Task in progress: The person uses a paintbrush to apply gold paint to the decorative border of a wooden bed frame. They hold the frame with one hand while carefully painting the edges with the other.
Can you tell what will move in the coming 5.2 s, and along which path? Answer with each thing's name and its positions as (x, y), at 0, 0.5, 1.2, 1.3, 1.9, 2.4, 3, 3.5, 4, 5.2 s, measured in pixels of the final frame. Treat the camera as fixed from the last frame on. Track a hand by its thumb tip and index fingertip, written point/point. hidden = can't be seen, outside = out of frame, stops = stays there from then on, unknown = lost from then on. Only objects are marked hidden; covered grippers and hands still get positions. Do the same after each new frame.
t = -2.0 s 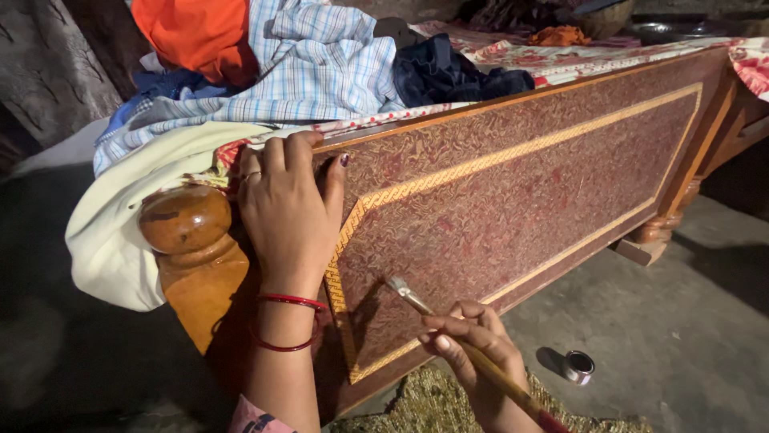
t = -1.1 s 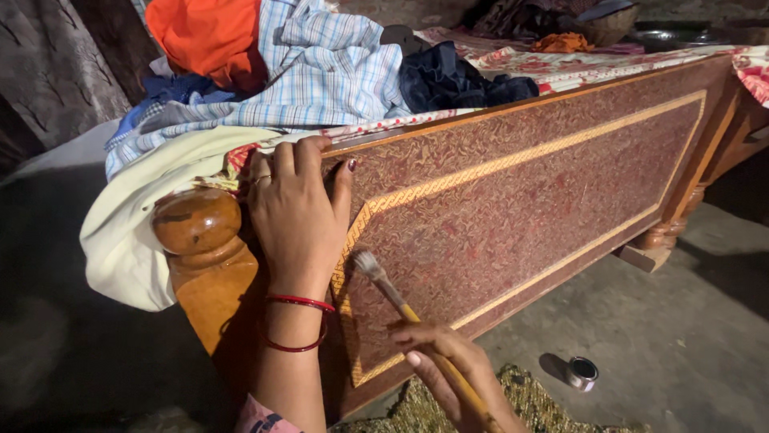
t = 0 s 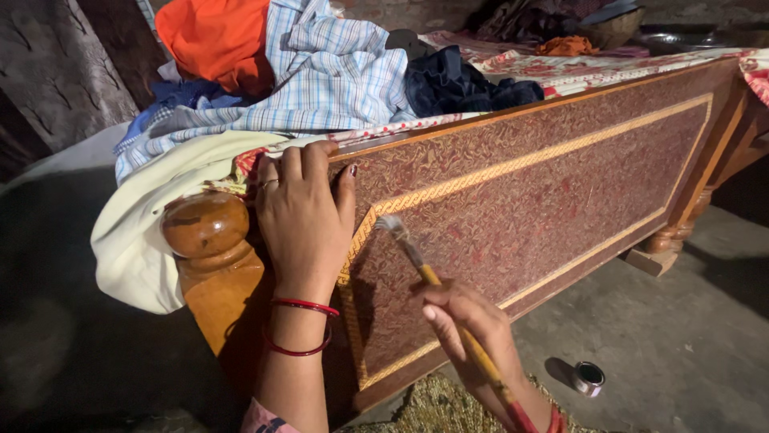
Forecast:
paintbrush with yellow and red handle: (463, 331) (449, 362) (503, 297) (529, 266) (503, 263) (528, 243) (475, 276) (436, 293) (537, 258) (479, 344)
left hand: (350, 175)/(328, 153) (348, 175)/(326, 152) (351, 172)/(326, 150) (349, 172)/(327, 152) (349, 170)/(327, 150) (340, 168)/(326, 154) (343, 172)/(327, 154) (360, 184)/(328, 157) (363, 179)/(322, 154) (370, 184)/(325, 159)
right hand: (431, 317)/(428, 311) (399, 347)/(390, 343) (459, 274)/(435, 281) (496, 233)/(466, 241) (465, 253)/(443, 251) (496, 204)/(473, 201) (444, 244)/(424, 245) (420, 266)/(400, 266) (496, 223)/(483, 226) (439, 321)/(422, 319)

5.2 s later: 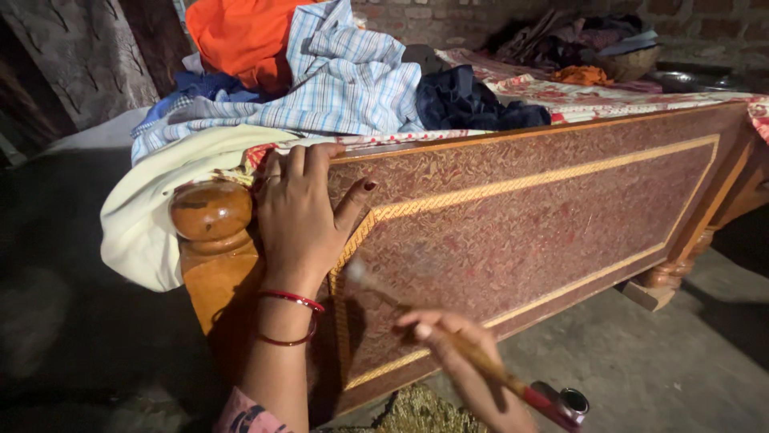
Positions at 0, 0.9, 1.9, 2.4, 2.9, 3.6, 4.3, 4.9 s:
paintbrush with yellow and red handle: (466, 348) (481, 410) (460, 429) (491, 416) (501, 410) (496, 407) (489, 408) (460, 428)
left hand: (375, 181)/(334, 153) (377, 179)/(343, 163) (367, 171)/(337, 158) (371, 172)/(342, 159) (371, 171)/(338, 159) (365, 170)/(337, 158) stops
right hand: (429, 322)/(413, 318) (461, 407)/(456, 395) outside/(443, 424) (473, 408)/(463, 386) (492, 396)/(481, 380) (477, 395)/(466, 376) (474, 396)/(466, 378) (449, 430)/(435, 405)

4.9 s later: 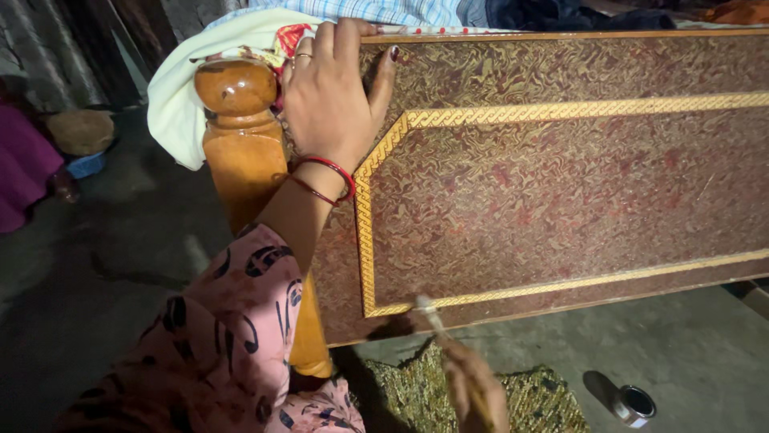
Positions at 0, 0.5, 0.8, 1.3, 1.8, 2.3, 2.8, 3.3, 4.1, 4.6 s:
paintbrush with yellow and red handle: (465, 380) (512, 373) (455, 379) (460, 393) (496, 391) (539, 380) (548, 384) (561, 369) (566, 365) (553, 368)
left hand: (388, 53)/(358, 35) (389, 54)/(355, 37) (389, 56)/(360, 36) (386, 60)/(363, 32) (390, 61)/(362, 34) (393, 59)/(363, 29) (392, 63)/(360, 42) (412, 122)/(374, 58) (430, 305)/(459, 291) (424, 307)/(458, 296)
right hand: (452, 378)/(443, 351) (492, 344)/(486, 334) (442, 378)/(424, 359) (463, 392)/(442, 366) (486, 361)/(476, 352) (522, 354)/(522, 340) (534, 361)/(537, 347) (546, 353)/(549, 328) (534, 345)/(538, 317) (530, 355)/(534, 329)

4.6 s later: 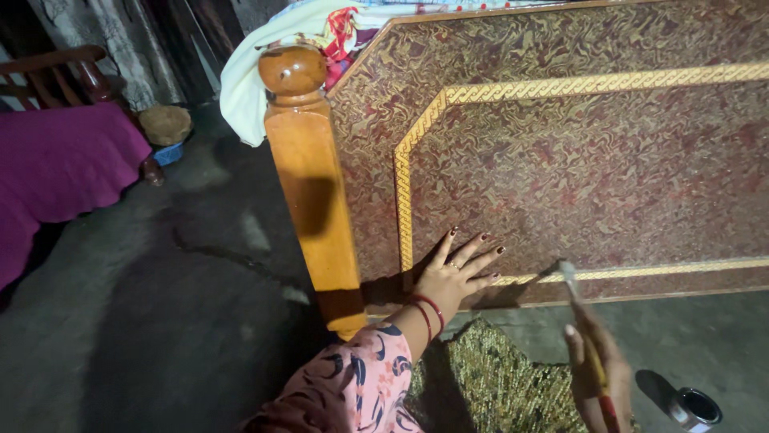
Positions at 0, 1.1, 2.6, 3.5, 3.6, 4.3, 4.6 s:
paintbrush with yellow and red handle: (591, 352) (607, 345) (532, 251) (516, 244) (519, 245) (449, 331) (498, 336)
left hand: (460, 284)/(495, 276) outside/(436, 32) (496, 6)/(467, 36) (487, 19)/(452, 40) stops
right hand: (567, 338)/(574, 313) (588, 325)/(594, 298) (515, 223)/(512, 199) (482, 214)/(490, 187) (490, 215)/(497, 190) (430, 313)/(422, 298) (483, 313)/(477, 305)

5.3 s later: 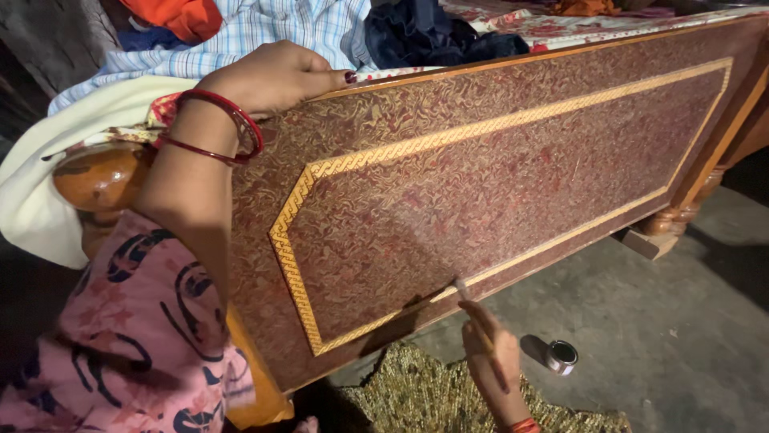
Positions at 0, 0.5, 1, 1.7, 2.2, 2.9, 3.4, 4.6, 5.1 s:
paintbrush with yellow and red handle: (483, 337) (502, 328) (505, 303) (449, 275) (452, 267) (482, 238) (474, 252) (517, 219) (502, 229)
left hand: (342, 83)/(318, 97) (343, 80)/(328, 85) (346, 73)/(324, 91) (346, 78)/(324, 94) (345, 75)/(324, 93) (345, 71)/(324, 90) (343, 89)/(327, 104) (344, 71)/(331, 84) (347, 73)/(334, 89)
right hand: (466, 324)/(459, 303) (477, 314)/(471, 298) (475, 281)/(469, 268) (443, 254)/(424, 245) (439, 253)/(423, 248) (459, 210)/(451, 183) (448, 222)/(436, 196) (498, 185)/(489, 161) (481, 205)/(480, 168)

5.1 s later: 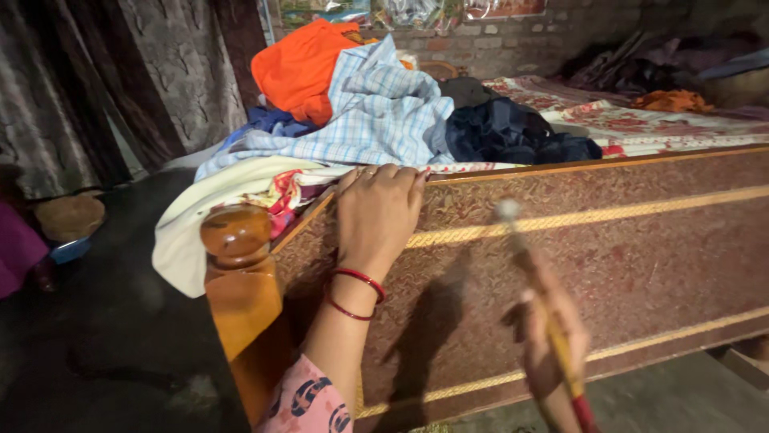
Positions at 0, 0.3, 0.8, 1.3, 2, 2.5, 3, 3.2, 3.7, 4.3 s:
paintbrush with yellow and red handle: (553, 327) (562, 325) (531, 341) (512, 342) (632, 282) (628, 294) (580, 341) (601, 333) (627, 352) hidden
right hand: (534, 300)/(535, 264) (543, 298)/(553, 263) (506, 313)/(500, 284) (492, 322)/(477, 303) (598, 255)/(604, 227) (617, 256)/(591, 233) (544, 310)/(530, 285) (567, 299)/(553, 277) (575, 308)/(560, 287) outside

